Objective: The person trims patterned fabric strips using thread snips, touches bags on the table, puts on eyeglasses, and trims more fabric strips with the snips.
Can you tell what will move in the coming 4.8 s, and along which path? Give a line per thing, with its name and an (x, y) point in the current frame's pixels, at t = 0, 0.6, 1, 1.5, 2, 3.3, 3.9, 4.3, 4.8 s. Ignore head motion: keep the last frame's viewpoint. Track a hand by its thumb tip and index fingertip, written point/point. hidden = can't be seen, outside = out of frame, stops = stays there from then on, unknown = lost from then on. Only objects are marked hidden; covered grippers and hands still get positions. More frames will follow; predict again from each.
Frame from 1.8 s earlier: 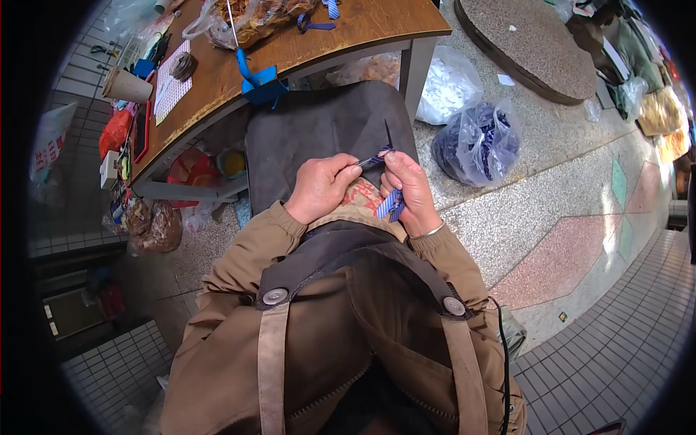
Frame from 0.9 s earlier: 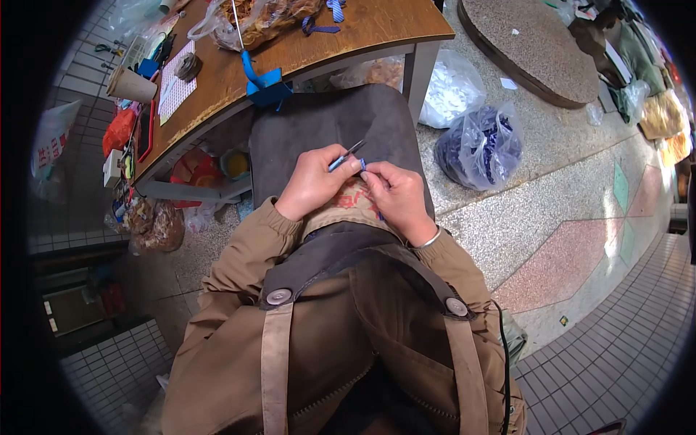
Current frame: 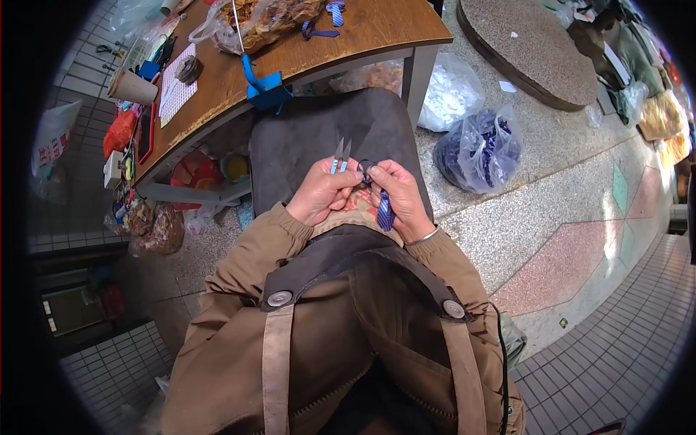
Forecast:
blue-handled thread snips: (341, 159) (344, 159) (346, 163) (351, 172) (355, 167) (357, 169) (357, 170) (344, 171) (345, 174)
blue striped miniature fabric tie: (367, 172) (363, 175) (356, 185) (370, 176) (358, 177) (366, 170) stops
left hand: (359, 172)/(359, 174) (357, 173)/(357, 177) (356, 173)/(357, 181) (364, 179)/(360, 176) (345, 176)/(349, 165) (352, 175)/(349, 168) (352, 175)/(349, 170) (353, 176)/(351, 175) (354, 184)/(352, 184)
right hand: (374, 172)/(374, 173) (370, 180)/(367, 175) (371, 177)/(369, 175) (372, 174)/(375, 172) (363, 183)/(364, 180) (375, 175)/(372, 174) stops

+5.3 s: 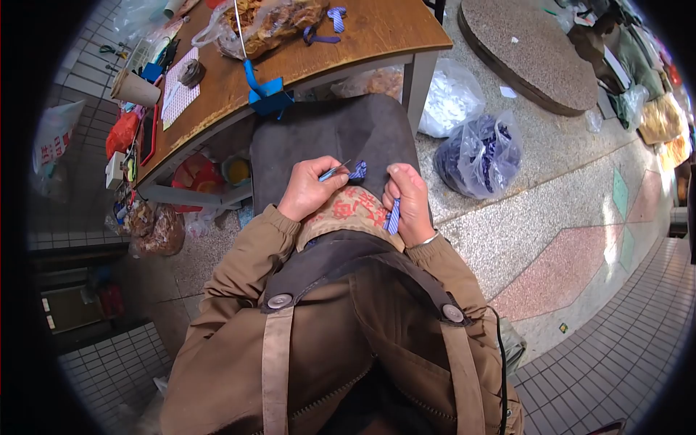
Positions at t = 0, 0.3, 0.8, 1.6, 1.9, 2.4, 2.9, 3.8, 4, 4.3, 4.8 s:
blue-handled thread snips: (333, 171) (314, 109) (329, 90) (341, 172) (329, 169) (334, 172) (345, 175) (351, 176) stops
blue striped miniature fabric tie: (358, 172) (345, 98) (345, 33) stops
blue striped miniature fabric tie: (394, 217) (395, 216) (391, 214) (359, 188) (346, 187) (347, 195) (358, 179) stops
left hand: (342, 179)/(343, 178) (330, 114)/(333, 110) (339, 100)/(347, 95) (357, 189)/(353, 189) (344, 186)/(344, 184) (344, 192)/(347, 190) (345, 184)/(346, 182) (346, 184)/(349, 178) stops
right hand: (394, 170)/(391, 172) (399, 170)/(395, 173) (391, 165)/(383, 172) (392, 158)/(384, 160) (362, 181)/(359, 174) (358, 192)/(360, 184) (363, 185)/(362, 184) stops

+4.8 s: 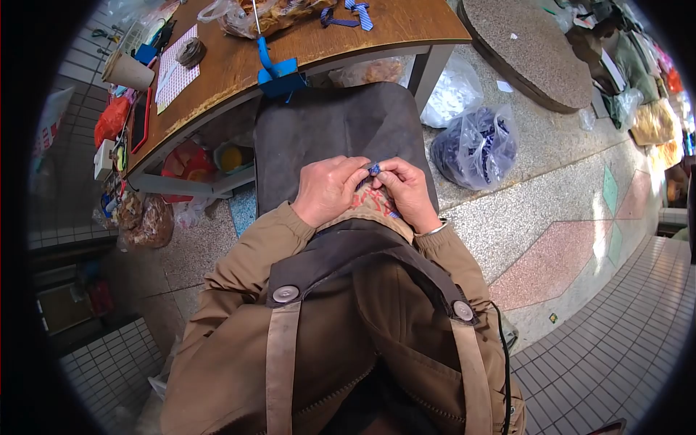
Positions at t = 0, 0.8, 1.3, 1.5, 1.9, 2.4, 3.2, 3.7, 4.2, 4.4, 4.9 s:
blue-handled thread snips: (365, 166) (361, 164) (356, 156) (348, 154) (362, 164) (368, 164) (368, 166) (361, 168) (360, 168) (361, 169) (346, 158)
blue striped miniature fabric tie: (374, 170) (368, 176) (362, 182) (365, 173) (377, 161) (376, 165) (375, 166) (374, 166) (374, 166) (374, 169) (373, 159)
left hand: (361, 171)/(363, 165) (362, 171)/(364, 167) (371, 162)/(372, 167) (363, 161)/(366, 163) (363, 169)/(363, 159) (366, 170)/(365, 161) (361, 172)/(363, 163) (360, 170)/(361, 163) (360, 169)/(361, 163) (359, 174)/(361, 169) (350, 161)/(351, 157)

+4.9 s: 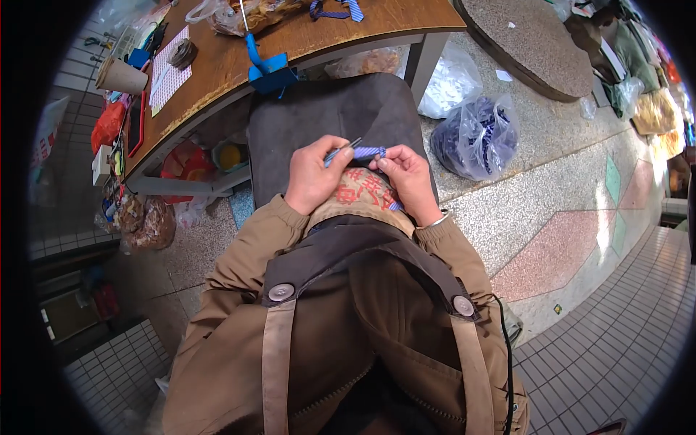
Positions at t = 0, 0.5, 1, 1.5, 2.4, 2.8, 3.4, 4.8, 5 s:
blue-handled thread snips: (341, 152) (343, 158) (364, 159) (371, 164) (366, 160) (366, 158) (363, 157) (361, 157) (366, 162)
blue striped miniature fabric tie: (370, 152) (374, 146) (389, 146) (386, 147) (387, 142) (386, 142) (391, 139) (389, 143) (388, 145)
blue striped miniature fabric tie: (395, 207) (400, 202) (398, 198) stops
left hand: (346, 155)/(347, 152) (353, 164)/(350, 161) (362, 172)/(360, 163) (366, 173)/(366, 163) (363, 171)/(362, 166) (361, 168)/(361, 166) (360, 167)/(360, 166) (356, 167)/(354, 159) (359, 167)/(359, 158)
right hand: (381, 163)/(379, 158) (388, 155)/(390, 150) (390, 154)/(390, 147) (388, 153)/(386, 146) (391, 150)/(392, 144) (390, 150)/(391, 145) (395, 148)/(391, 148) (393, 151)/(395, 153) (392, 150)/(395, 153)

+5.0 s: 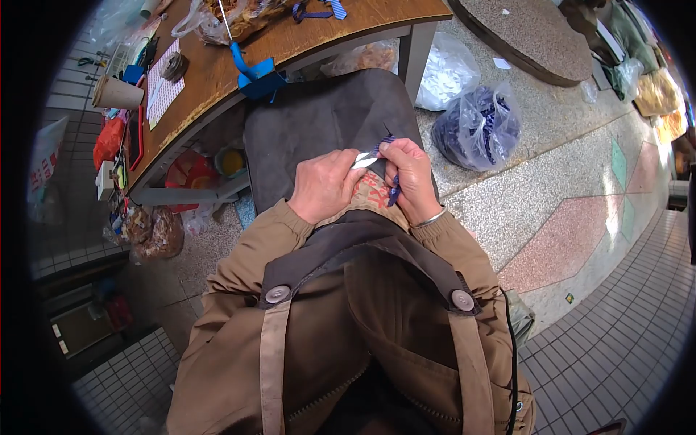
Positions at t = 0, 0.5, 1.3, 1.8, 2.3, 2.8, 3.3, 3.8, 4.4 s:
blue-handled thread snips: (362, 161) (364, 164) (364, 163) (353, 127) (336, 130) (334, 137) (352, 150) (362, 161) (367, 166)
blue striped miniature fabric tie: (384, 142) (380, 138) (382, 141) (368, 144) (365, 144) (365, 145) (379, 155) (375, 158) (372, 162)
left hand: (356, 167)/(355, 158) (355, 170)/(354, 162) (356, 169)/(356, 163) (356, 138)/(356, 127) (352, 139)/(354, 141) (355, 143)/(354, 140) (369, 160)/(367, 162) (365, 168)/(368, 159) (355, 161)/(361, 152)
right hand: (388, 147)/(391, 150) (381, 149)/(384, 150) (382, 150)/(387, 150) (374, 162)/(377, 159) (385, 149)/(376, 140) (383, 151)/(366, 151) (394, 151)/(387, 151) (379, 163)/(377, 158) (373, 156)/(370, 157)

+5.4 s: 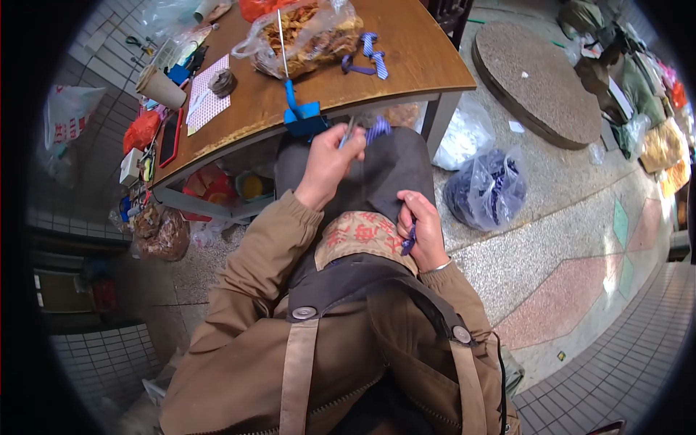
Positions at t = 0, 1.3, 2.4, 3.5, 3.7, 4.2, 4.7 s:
blue-handled thread snips: (347, 135) (391, 218) (366, 192) (381, 197) stops
blue striped miniature fabric tie: (376, 130) (371, 63) stops
blue striped miniature fabric tie: (409, 241) (410, 212) (388, 199) stops
left hand: (363, 140)/(366, 136) (399, 224)/(398, 217) (379, 201)/(378, 201) stops
right hand: (410, 197)/(400, 196) (429, 181)/(414, 179) (392, 208)/(388, 208) stops

